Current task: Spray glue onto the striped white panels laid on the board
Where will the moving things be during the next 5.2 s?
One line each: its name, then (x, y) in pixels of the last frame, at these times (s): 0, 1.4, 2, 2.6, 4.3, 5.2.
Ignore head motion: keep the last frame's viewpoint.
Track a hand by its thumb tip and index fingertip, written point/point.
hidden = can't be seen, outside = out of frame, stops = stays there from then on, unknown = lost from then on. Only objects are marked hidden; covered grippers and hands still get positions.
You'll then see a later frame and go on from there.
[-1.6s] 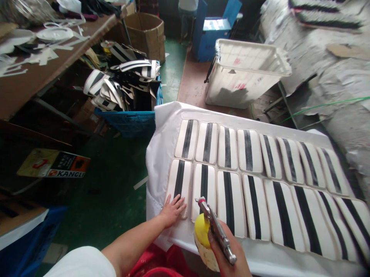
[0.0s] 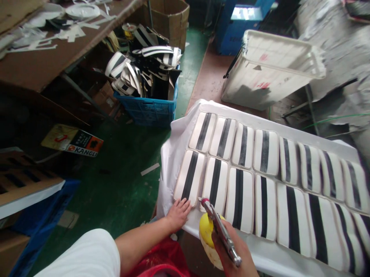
metal glue spray gun with yellow cup: (215, 229) (215, 259) (207, 267) (206, 256) outside outside
white cover sheet: (257, 177) (246, 185) (247, 181) (249, 180) (252, 188) (252, 188)
left hand: (190, 219)/(193, 206) (146, 210)/(145, 214) (157, 201)/(156, 200) (161, 205)/(161, 208) (160, 217)/(159, 219) (159, 219)/(156, 223)
right hand: (212, 232)/(209, 220) (213, 261)/(210, 245) (205, 272)/(202, 256) (203, 257)/(202, 244) outside/(199, 275) outside/(188, 276)

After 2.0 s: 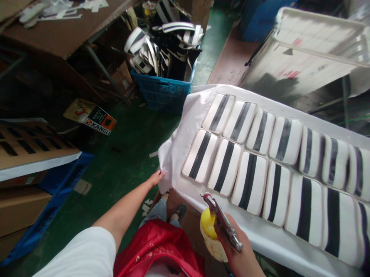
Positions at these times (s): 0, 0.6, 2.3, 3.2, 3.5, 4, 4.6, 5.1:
metal glue spray gun with yellow cup: (216, 223) (217, 213) (214, 240) (201, 238) (194, 251) (199, 263) (210, 268) (224, 257)
white cover sheet: (263, 162) (265, 161) (268, 166) (268, 167) (269, 169) (274, 173) (278, 174) (285, 174)
left hand: (166, 174)/(165, 174) (169, 179)/(169, 182) (168, 187)/(167, 190) (167, 190)/(163, 194) (166, 192)/(163, 195) (167, 192)/(164, 194) (164, 195)/(161, 201) (164, 204)/(160, 211)
right hand: (215, 226)/(211, 215) (214, 212)/(213, 204) (212, 239)/(208, 228) (198, 242)/(198, 227) (191, 254)/(190, 240) (197, 268)/(198, 247) (207, 272)/(209, 253) (222, 259)/(222, 241)

